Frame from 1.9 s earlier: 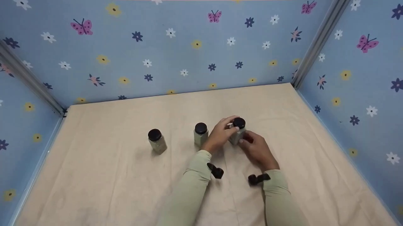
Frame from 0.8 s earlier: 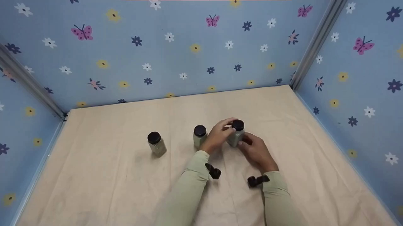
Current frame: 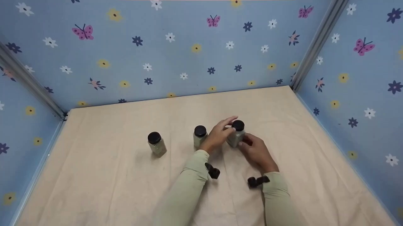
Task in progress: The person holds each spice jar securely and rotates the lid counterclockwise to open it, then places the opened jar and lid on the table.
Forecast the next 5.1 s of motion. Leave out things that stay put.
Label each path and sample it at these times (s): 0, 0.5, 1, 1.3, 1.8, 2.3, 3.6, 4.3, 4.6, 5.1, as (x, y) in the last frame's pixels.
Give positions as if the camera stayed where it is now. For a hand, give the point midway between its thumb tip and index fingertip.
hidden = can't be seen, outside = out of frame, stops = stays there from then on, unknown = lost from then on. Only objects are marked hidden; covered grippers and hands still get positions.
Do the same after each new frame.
black jar lid: (238, 125) (238, 125) (238, 125) (238, 124) (238, 125) (238, 124) (238, 125) (238, 122) (234, 124) (229, 134)
left hand: (232, 120) (232, 121) (232, 121) (233, 121) (234, 121) (234, 121) (234, 122) (234, 119) (231, 122) (226, 131)

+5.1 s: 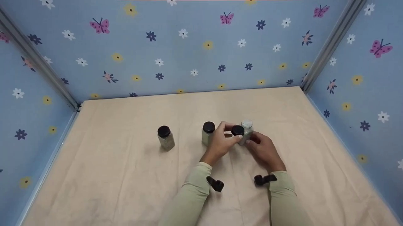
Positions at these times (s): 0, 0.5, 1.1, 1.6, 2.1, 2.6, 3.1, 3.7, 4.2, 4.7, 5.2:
black jar lid: (237, 131) (239, 142) (241, 147) (242, 151) (244, 155) (247, 157) stops
left hand: (234, 128) (236, 140) (238, 144) (240, 147) (242, 151) (242, 153) (244, 154) (244, 155) (237, 150) (224, 148) (216, 145)
right hand: (242, 134) (242, 134) (241, 134) (242, 133) (242, 133) (242, 133) (241, 133) (241, 133) (245, 133) (250, 134) (247, 135)

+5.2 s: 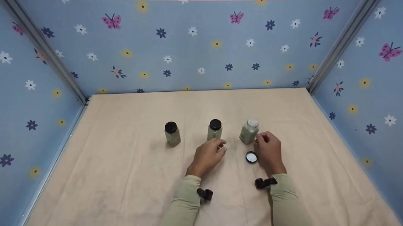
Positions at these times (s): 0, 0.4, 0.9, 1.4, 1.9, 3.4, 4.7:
left hand: (222, 143) (213, 141) (207, 139) (205, 139) (204, 140) (202, 138) (202, 123)
right hand: (253, 134) (249, 135) (243, 138) (232, 140) (220, 138) (216, 130) (215, 130)

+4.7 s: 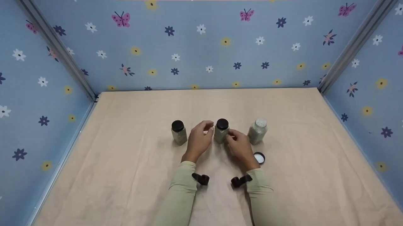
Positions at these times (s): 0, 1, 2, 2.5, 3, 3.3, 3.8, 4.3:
left hand: (209, 122) (217, 119) (220, 119) (219, 120) (217, 121) stops

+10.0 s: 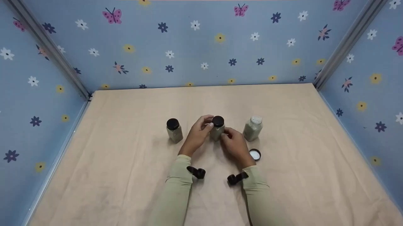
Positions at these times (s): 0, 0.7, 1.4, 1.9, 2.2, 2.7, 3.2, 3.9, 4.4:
black jar lid: (218, 121) (218, 121) (218, 121) (218, 121) (218, 121) (218, 120) (218, 121) (215, 119) (208, 124)

